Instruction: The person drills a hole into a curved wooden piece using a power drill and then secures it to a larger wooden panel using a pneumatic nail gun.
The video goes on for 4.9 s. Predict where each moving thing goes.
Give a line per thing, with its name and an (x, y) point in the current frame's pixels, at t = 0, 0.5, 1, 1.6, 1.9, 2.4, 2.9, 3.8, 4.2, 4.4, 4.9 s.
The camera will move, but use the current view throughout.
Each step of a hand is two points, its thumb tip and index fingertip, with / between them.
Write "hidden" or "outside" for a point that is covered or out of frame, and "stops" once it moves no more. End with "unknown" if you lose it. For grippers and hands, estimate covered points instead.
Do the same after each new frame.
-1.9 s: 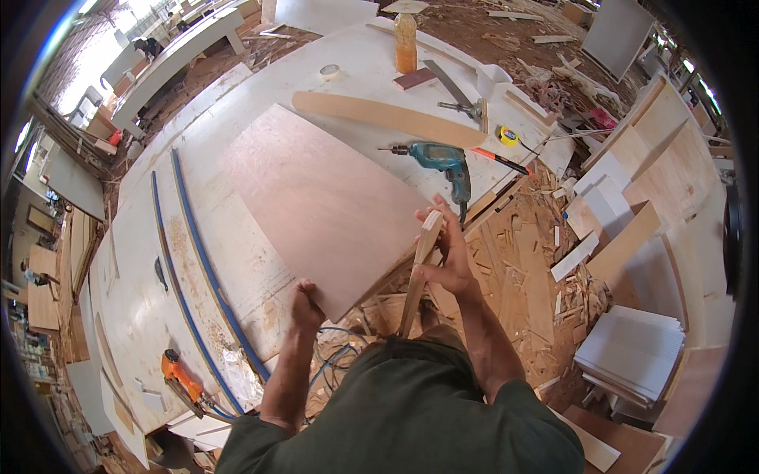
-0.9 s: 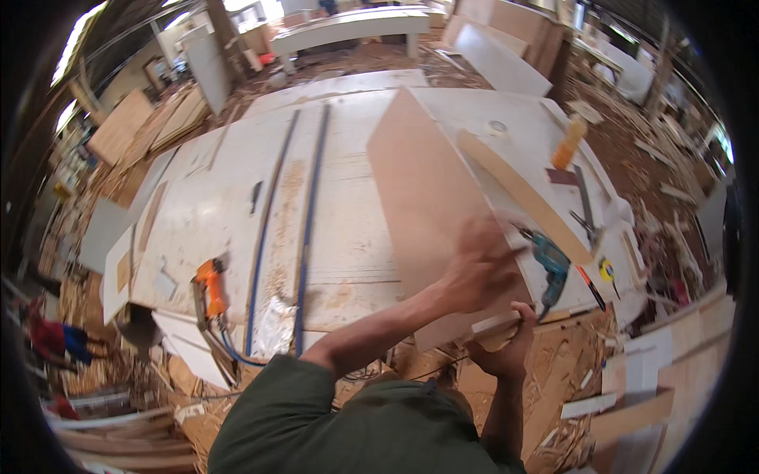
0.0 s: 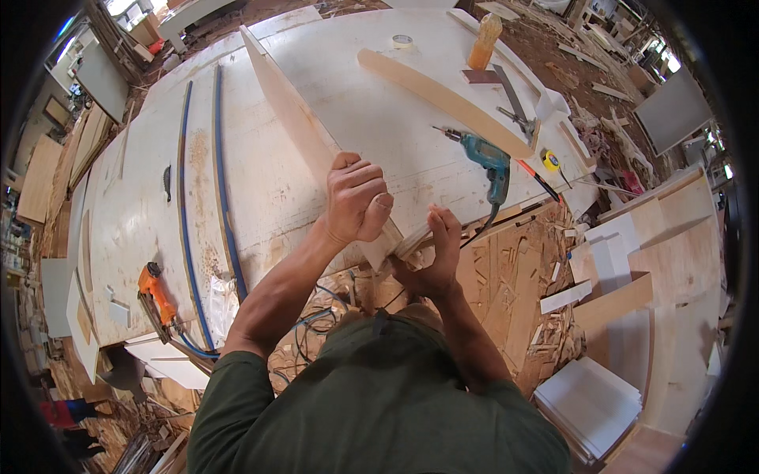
rectangular plywood panel: (308, 136) (304, 142) (299, 145) (295, 146) (296, 146) (298, 153) (301, 154) (301, 145) (301, 142) (303, 145) (308, 150)
curved wooden piece: (409, 249) (406, 253) (403, 253) (396, 261) (406, 254) (407, 251) (407, 248) (406, 254) (407, 252) (408, 248) (411, 247)
left hand: (388, 200)/(376, 206) (379, 260)/(386, 215) (384, 256)/(384, 220) (386, 257)/(386, 223) (397, 270)/(387, 215) (396, 267)/(382, 219) (396, 267)/(388, 221) (389, 265)/(386, 221) (399, 266)/(390, 218) (395, 264)/(391, 220) (392, 258)/(396, 221)
right hand: (395, 254)/(429, 216) (391, 260)/(421, 225) (393, 268)/(418, 227) (397, 267)/(417, 231) (399, 265)/(419, 230) (418, 254)/(397, 243) (417, 256)/(396, 248) (388, 257)/(404, 233) (417, 255)/(401, 247) stops

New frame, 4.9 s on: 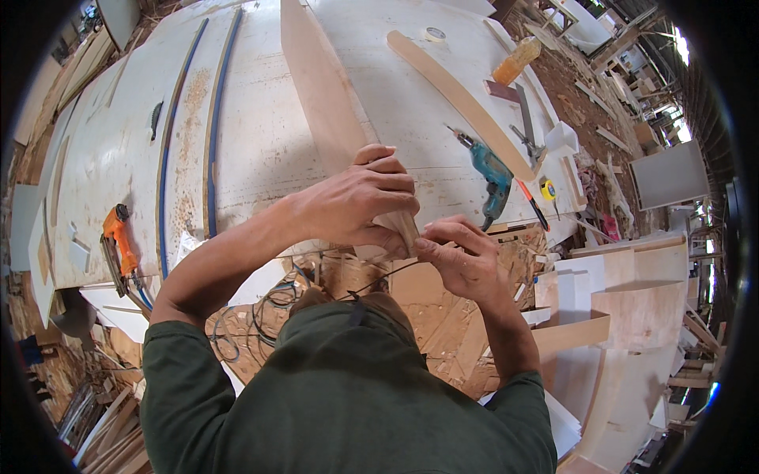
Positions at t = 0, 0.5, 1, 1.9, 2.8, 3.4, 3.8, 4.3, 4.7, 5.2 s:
rectangular plywood panel: (334, 116) (331, 117) (333, 117) (334, 114) (335, 106) (327, 105) (326, 105) (328, 114) (330, 120) (309, 113)
curved wooden piece: (421, 246) (412, 249) (416, 246) (417, 251) (419, 246) (411, 249) (409, 247) (402, 241) (400, 237) (430, 245)
right hand: (424, 254)/(416, 243) (416, 255)/(407, 249) (417, 257)/(409, 251) (415, 256)/(420, 233) (383, 257)/(451, 235) (386, 251)/(438, 234) (417, 266)/(406, 248) (408, 261)/(399, 252) (408, 260)/(404, 253) (349, 328)/(356, 318)

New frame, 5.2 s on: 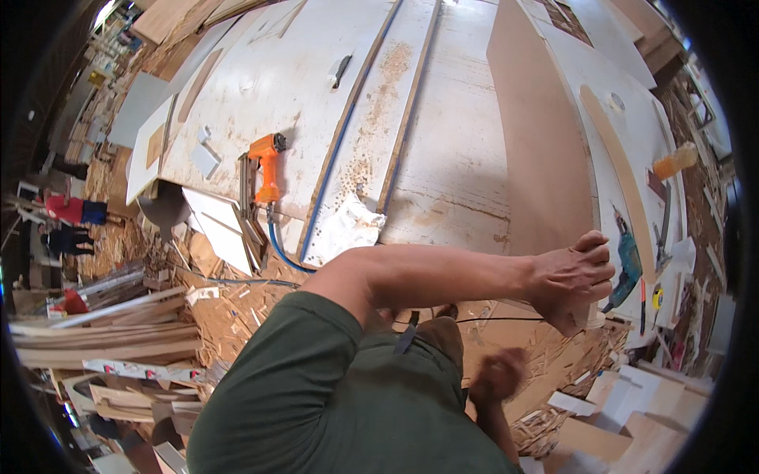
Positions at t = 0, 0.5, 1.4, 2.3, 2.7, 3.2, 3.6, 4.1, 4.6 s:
rectangular plywood panel: (543, 154) (558, 165) (584, 185) (591, 190) (585, 187) (583, 189) (583, 190) (574, 188) (570, 192)
curved wooden piece: (589, 318) (577, 316) (575, 317) (570, 305) (570, 306) (570, 306) (571, 307) (556, 320) (565, 315)
orange pneumatic nail gun: (263, 169) (263, 171) (261, 257) (520, 380) (514, 381) (512, 380) (511, 385) (511, 422) (491, 372)
left hand: (569, 323)/(586, 294) (552, 318)/(581, 290) (554, 312)/(578, 286) (554, 278)/(580, 267) (553, 278)/(580, 265) (552, 278)/(578, 264) (554, 281)/(579, 266) (550, 291)/(585, 267) (549, 295)/(584, 266)
right hand: (486, 355)/(499, 350) (300, 219)/(302, 206) (276, 275)/(274, 248) (508, 384)/(521, 375) (502, 383)/(517, 374) (501, 382)/(513, 372) (502, 386)/(514, 376) (508, 411)/(515, 404) (485, 363)/(492, 357)

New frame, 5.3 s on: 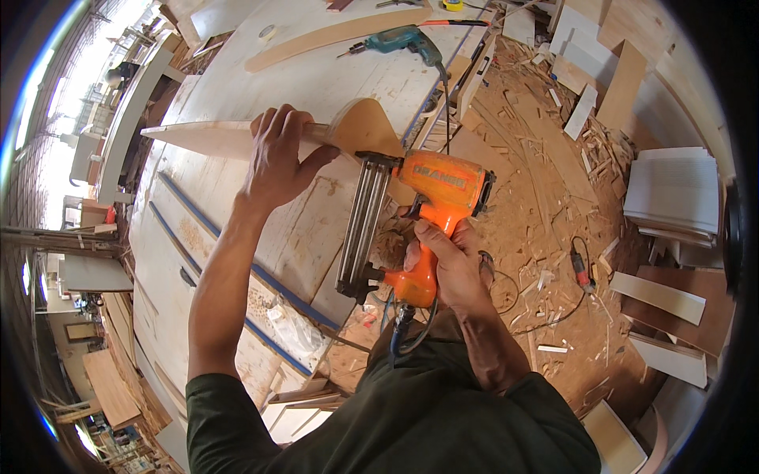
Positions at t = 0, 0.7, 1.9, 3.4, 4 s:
rectangular plywood panel: (235, 141) (236, 139) (270, 118) (321, 129) (341, 113)
curved wooden piece: (365, 130) (364, 132) (386, 143) (396, 202) (418, 192)
orange pneumatic nail gun: (421, 219) (417, 223) (505, 168) (513, 185) (521, 149)
left hand: (332, 150)/(311, 122) (329, 151)/(310, 123) (359, 81)/(339, 69) (392, 224)/(372, 202) (421, 198)/(411, 182)
right hand: (423, 222)/(419, 205) (417, 229)/(415, 213) (508, 160)/(510, 157) (515, 187)/(512, 178) (525, 154)/(519, 148)

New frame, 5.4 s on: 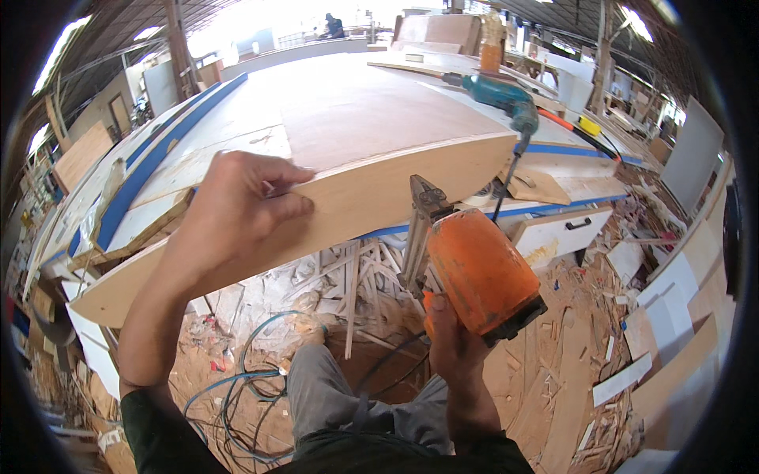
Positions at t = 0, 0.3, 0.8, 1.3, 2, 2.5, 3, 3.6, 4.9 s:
rectangular plywood panel: (374, 116) (375, 117) (370, 116) (368, 116) (367, 120) (365, 120) (368, 119) (365, 120) (354, 119)
orange pneumatic nail gun: (468, 267) (438, 271) (418, 264) (418, 264) (459, 252) (456, 260) (471, 256) (488, 243) (523, 229)
left hand: (300, 205)/(304, 177) (304, 207)/(307, 177) (306, 202)/(306, 173) (305, 201)/(306, 174) (277, 212)/(276, 188) (274, 212)/(273, 190) (275, 211)/(273, 188) (270, 215)/(269, 193) (256, 217)/(259, 188)
right hand: (432, 309)/(449, 285) (403, 305)/(405, 297) (388, 300)/(388, 291) (382, 304)/(387, 286) (421, 289)/(437, 269) (421, 292)/(440, 272) (436, 283)/(453, 263) (459, 270)/(462, 259) (504, 245)/(507, 232)

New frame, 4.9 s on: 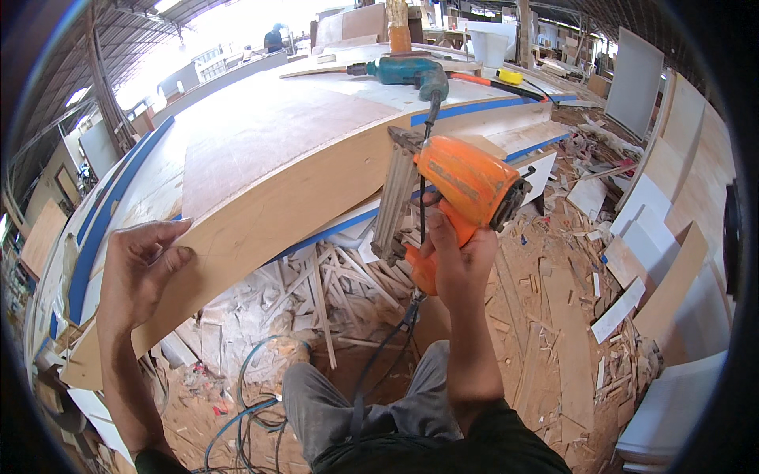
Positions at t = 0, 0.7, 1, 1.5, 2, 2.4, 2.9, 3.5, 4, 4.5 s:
rectangular plywood panel: (270, 135) (273, 133) (290, 127) (284, 123) (283, 128) (289, 146) (278, 141) (279, 148) (285, 143) (298, 126)
curved wooden piece: (235, 239) (238, 237) (242, 241) (237, 252) (231, 266) (278, 307) (266, 315) (278, 329) (281, 324) (252, 318)
orange pneumatic nail gun: (451, 196) (456, 192) (435, 237) (363, 264) (448, 228) (515, 236) (536, 110) (509, 124) (505, 91) (427, 66)
left hand: (190, 257)/(187, 228) (188, 253)/(183, 230) (192, 259)/(175, 259) (208, 253)/(188, 255) (190, 288)/(159, 259) (262, 418)/(254, 404) (156, 368)/(183, 374) (166, 381)/(191, 389) (173, 374)/(189, 378) (191, 340)/(211, 345)
right hand: (434, 217)/(435, 203) (440, 212)/(442, 201) (413, 276)/(413, 261) (345, 312)/(346, 300) (436, 257)/(447, 234) (516, 238)/(517, 229) (540, 85)/(540, 99) (503, 105)/(508, 117) (508, 72)/(510, 84) (420, 44)/(426, 61)

